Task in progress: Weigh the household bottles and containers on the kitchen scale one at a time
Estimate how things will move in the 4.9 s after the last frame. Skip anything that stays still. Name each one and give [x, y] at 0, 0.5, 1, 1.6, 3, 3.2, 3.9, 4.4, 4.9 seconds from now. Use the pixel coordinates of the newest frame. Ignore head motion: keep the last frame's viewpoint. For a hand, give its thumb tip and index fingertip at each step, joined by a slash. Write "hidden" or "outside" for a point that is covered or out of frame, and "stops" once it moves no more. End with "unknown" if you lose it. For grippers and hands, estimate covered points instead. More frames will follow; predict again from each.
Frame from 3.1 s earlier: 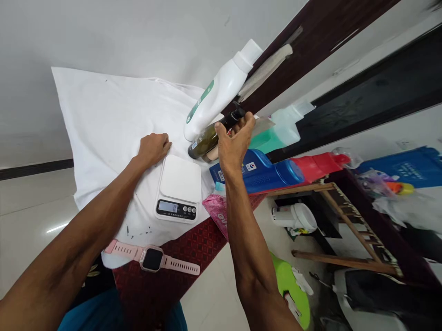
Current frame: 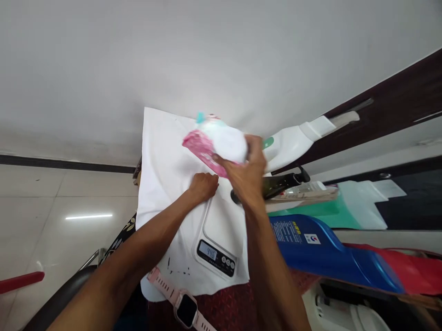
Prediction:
pink and white refill pouch: [215, 147] [178, 114] [181, 111] stops
dark green pump bottle: [274, 186] [274, 186] [274, 186] [262, 186] [291, 238] [285, 232] [211, 126] [206, 116] [209, 113]
right hand: [212, 153]/[234, 138] [187, 118]/[188, 110] [219, 158]/[228, 148] [283, 173]/[304, 165] [322, 262]/[348, 240] [291, 234]/[303, 222] [218, 114]/[223, 112] [209, 101]/[217, 100] [278, 147]/[327, 143]

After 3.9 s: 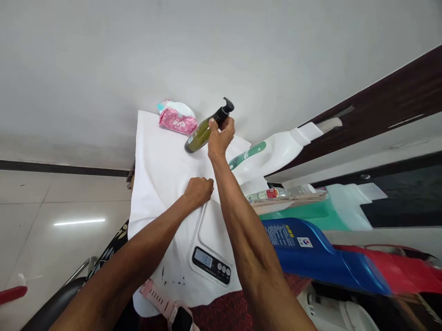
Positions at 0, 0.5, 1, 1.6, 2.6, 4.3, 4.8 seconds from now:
dark green pump bottle: [205, 131] [200, 121] [214, 120] stops
white jug with green label: [271, 154] [271, 154] [271, 154] [272, 157] [331, 235] [232, 118] [193, 107]
right hand: [212, 119]/[217, 118] [203, 106]/[211, 105] [270, 153]/[315, 149] [279, 151]/[273, 166] [373, 277]/[340, 297] [260, 119]/[248, 148] [205, 102]/[199, 123]

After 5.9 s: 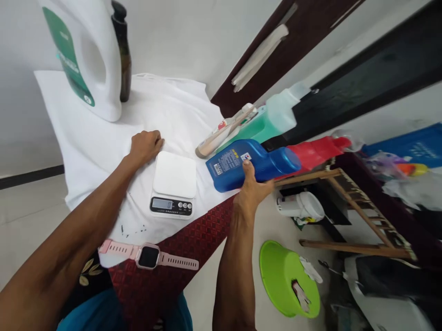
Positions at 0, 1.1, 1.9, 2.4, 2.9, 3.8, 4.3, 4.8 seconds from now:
blue plastic bottle: [249, 165] [216, 157] [204, 119] [150, 80] [141, 85] stops
beige squeeze tube: [224, 133] hidden hidden hidden hidden [238, 136] [256, 139] [212, 146]
right hand: [246, 160]/[257, 161] [232, 175]/[229, 160] [197, 114]/[210, 106] [142, 60]/[165, 67] [132, 71]/[163, 76] [218, 135]/[244, 139] [209, 149]/[247, 131] [182, 166]/[216, 140]

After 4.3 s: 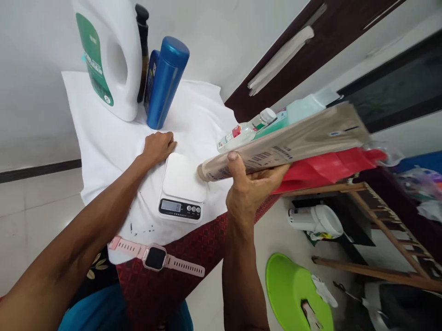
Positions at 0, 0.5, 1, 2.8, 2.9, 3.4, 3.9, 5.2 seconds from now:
beige squeeze tube: [283, 147] [231, 153] [236, 161] [191, 50] stops
small clear bottle with white cap: [243, 131] [243, 131] [243, 131] [253, 123] [253, 124] [247, 123] [244, 135] [209, 154]
left hand: [172, 143]/[170, 146] [172, 144]/[170, 146] [155, 161]/[152, 156] unknown
right hand: [227, 153]/[270, 137] [198, 169]/[235, 144] [213, 181]/[232, 158] [228, 127]/[247, 118] [231, 132]/[257, 125] [233, 125]/[261, 121] [231, 131]/[253, 127] [203, 172]/[221, 150]

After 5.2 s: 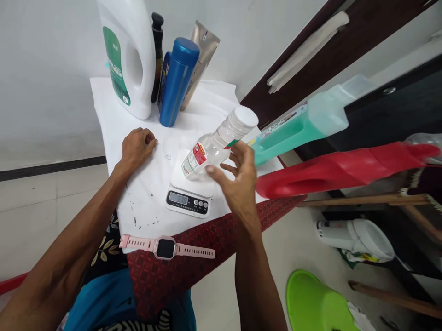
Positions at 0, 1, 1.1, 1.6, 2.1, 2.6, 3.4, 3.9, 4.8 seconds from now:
small clear bottle with white cap: [215, 145] [193, 93] stops
translucent green detergent jug: [307, 122] [307, 122] [307, 122] [302, 127] [313, 142] [313, 110] [239, 127] [221, 125] [117, 73]
left hand: [153, 142]/[152, 143] [153, 140]/[152, 143] [154, 140]/[152, 142] [155, 140]/[152, 142] [155, 142]/[153, 143] [154, 143]/[152, 144] [154, 144]/[153, 145] [140, 180]/[136, 165] [137, 190]/[126, 171]
right hand: [209, 162]/[229, 143] [179, 105]/[196, 99] [189, 112]/[210, 99] [289, 125]/[294, 131] [319, 138]/[300, 163] [337, 136]/[303, 180] [273, 173]/[258, 163] [269, 138]/[256, 175] [152, 61]/[145, 111]

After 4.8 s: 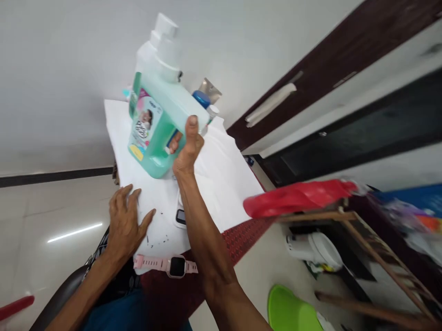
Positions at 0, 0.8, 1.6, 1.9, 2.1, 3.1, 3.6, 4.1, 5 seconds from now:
red OMO detergent bottle: [297, 199] [315, 201] [339, 215] [312, 188] [273, 180] [263, 179] [260, 153] [224, 129] [227, 137]
left hand: [152, 208]/[143, 190] [176, 206]/[168, 193] [172, 206]/[165, 195] [169, 206]/[166, 196] [169, 207]/[166, 196] [171, 207]/[167, 195] [170, 205]/[168, 195] [170, 204]/[169, 194] [169, 209]/[167, 199]
right hand: [197, 116]/[177, 143] [296, 195]/[298, 205] [377, 240]/[320, 251] [359, 219]/[297, 233] [304, 200]/[268, 221] [292, 204]/[267, 215] [275, 165]/[263, 187] [256, 132]/[236, 147] [185, 141]/[193, 138]

